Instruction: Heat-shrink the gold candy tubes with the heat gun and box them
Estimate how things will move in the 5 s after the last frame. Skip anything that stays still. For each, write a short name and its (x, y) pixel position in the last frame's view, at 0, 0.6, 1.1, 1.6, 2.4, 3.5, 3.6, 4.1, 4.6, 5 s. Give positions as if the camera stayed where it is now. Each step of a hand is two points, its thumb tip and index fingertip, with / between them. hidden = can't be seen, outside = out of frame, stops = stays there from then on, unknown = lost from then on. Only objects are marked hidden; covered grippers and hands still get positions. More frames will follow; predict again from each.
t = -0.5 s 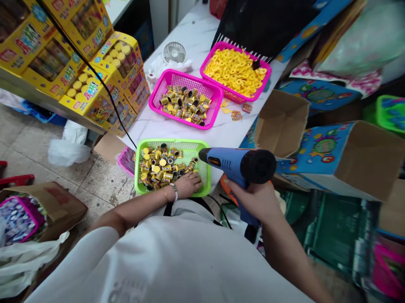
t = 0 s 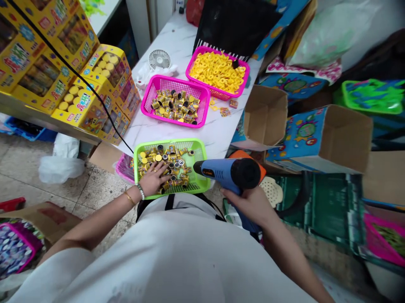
blue heat gun: (231, 175) (219, 165) (211, 166) (226, 178) (206, 181) (202, 185) (208, 186) (218, 183) (217, 167) (206, 163)
left hand: (161, 184)/(171, 177) (190, 181)/(187, 165) (173, 161)/(168, 150) (162, 194)/(158, 191) (165, 168)/(163, 167) (172, 176)/(168, 175) (176, 175)/(172, 173) (176, 161)/(174, 162) (145, 187)/(145, 187) (162, 168)/(154, 163)
right hand: (224, 189)/(229, 191) (209, 182)/(215, 186) (201, 181)/(208, 185) (214, 192)/(220, 195) (197, 198)/(205, 203) (196, 200)/(205, 205) (199, 201)/(209, 207) (208, 200)/(213, 205) (209, 184)/(216, 188) (198, 181)/(205, 186)

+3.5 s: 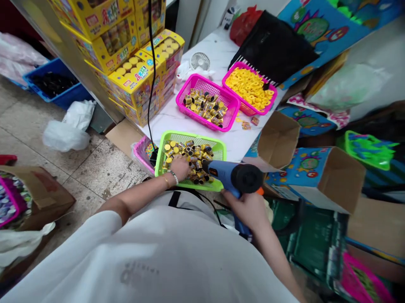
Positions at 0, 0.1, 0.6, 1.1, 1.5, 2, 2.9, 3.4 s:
blue heat gun: (232, 178) (239, 179) (246, 180) (249, 165) (239, 158) (253, 181) (282, 202) (325, 205)
green plastic basket: (190, 161) (190, 161) (190, 161) (190, 161) (189, 161) (191, 159) (194, 160) (211, 176)
left hand: (190, 167)/(185, 165) (193, 168)/(188, 165) (199, 153)/(197, 154) (165, 170)/(163, 170) (184, 156)/(175, 150) (197, 188)/(201, 186) (172, 162)/(175, 162) (190, 193)/(187, 183)
right hand: (223, 190)/(230, 197) (227, 191)/(233, 199) (234, 192)/(234, 199) (238, 178)/(242, 184) (229, 173)/(231, 180) (239, 192)/(241, 197) (261, 212)/(257, 219) (312, 219)/(297, 208)

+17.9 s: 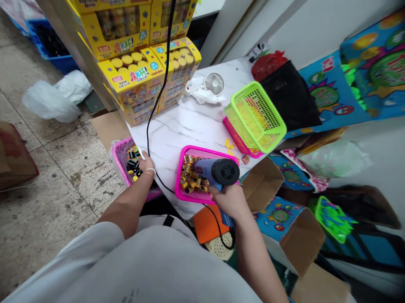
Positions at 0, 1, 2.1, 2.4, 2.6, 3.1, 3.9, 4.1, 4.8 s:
blue heat gun: (216, 173) (257, 188) (218, 200) (219, 214) (218, 221) (215, 207) (259, 227) (248, 220) (266, 234)
pink basket of gold candy tubes: (204, 175) (215, 177) (205, 178) (205, 178) (205, 178) (205, 178) (204, 177) (205, 176) (205, 180)
left hand: (142, 151)/(145, 158) (194, 174)/(189, 177) (156, 186)/(154, 188) (137, 194)/(134, 197) (151, 189)/(147, 192) (178, 175)/(172, 177) (181, 183)/(178, 179) (178, 180)/(174, 181) unknown
right hand: (207, 182)/(209, 180) (237, 200)/(239, 206) (212, 214)/(212, 211) (211, 228)/(210, 227) (210, 235)/(209, 231) (209, 221)/(208, 222) (241, 234)/(237, 234) (233, 230)/(232, 232) (242, 246)/(238, 245)

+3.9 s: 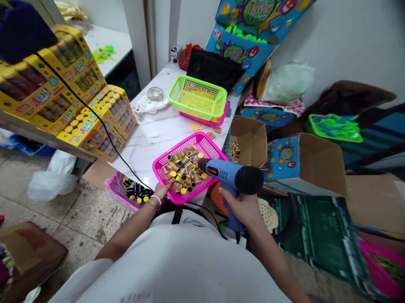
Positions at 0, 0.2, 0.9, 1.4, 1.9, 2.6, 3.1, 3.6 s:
blue heat gun: (232, 177) (223, 177) (233, 179) (219, 176) (197, 168) (227, 176) (260, 185) (224, 160)
pink basket of gold candy tubes: (189, 167) (190, 166) (186, 169) (182, 171) (177, 176) (175, 178) (188, 155) (183, 164)
right hand: (221, 190)/(224, 194) (215, 191)/(220, 194) (222, 198)/(224, 200) (216, 197)/(212, 189) (193, 184)/(194, 180) unknown

